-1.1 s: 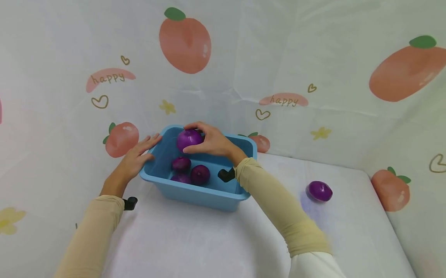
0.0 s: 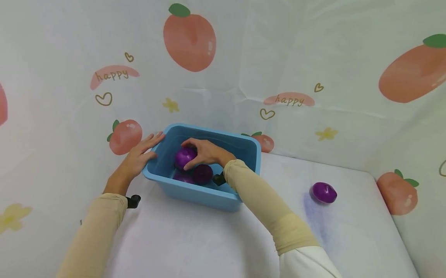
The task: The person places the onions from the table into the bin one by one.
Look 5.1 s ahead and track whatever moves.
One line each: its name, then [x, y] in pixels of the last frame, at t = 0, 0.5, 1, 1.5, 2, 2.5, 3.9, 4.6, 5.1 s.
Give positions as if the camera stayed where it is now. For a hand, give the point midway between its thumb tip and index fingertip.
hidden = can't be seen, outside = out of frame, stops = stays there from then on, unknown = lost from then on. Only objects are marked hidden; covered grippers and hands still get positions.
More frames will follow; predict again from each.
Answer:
purple onion: [324, 192] [324, 192] [324, 192] [324, 192] [324, 192] [324, 192] [324, 192] [326, 191] [324, 176]
right hand: [179, 157] [181, 157] [181, 156] [180, 152] [196, 140] [249, 134] [322, 185] [322, 190] [320, 174]

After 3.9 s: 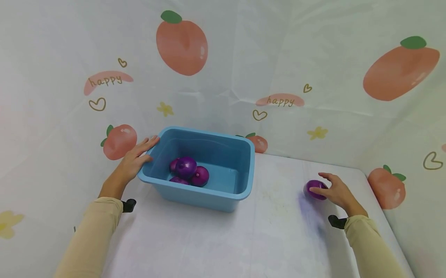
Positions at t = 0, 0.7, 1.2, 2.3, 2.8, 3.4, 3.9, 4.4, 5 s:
purple onion: [317, 189] [317, 187] [314, 172] [251, 133] [217, 142] [201, 158] [199, 162] [201, 166] [202, 170]
right hand: [315, 183] [315, 187] [311, 171] [248, 133] [213, 141] [196, 156] [196, 161] [197, 164] [198, 169]

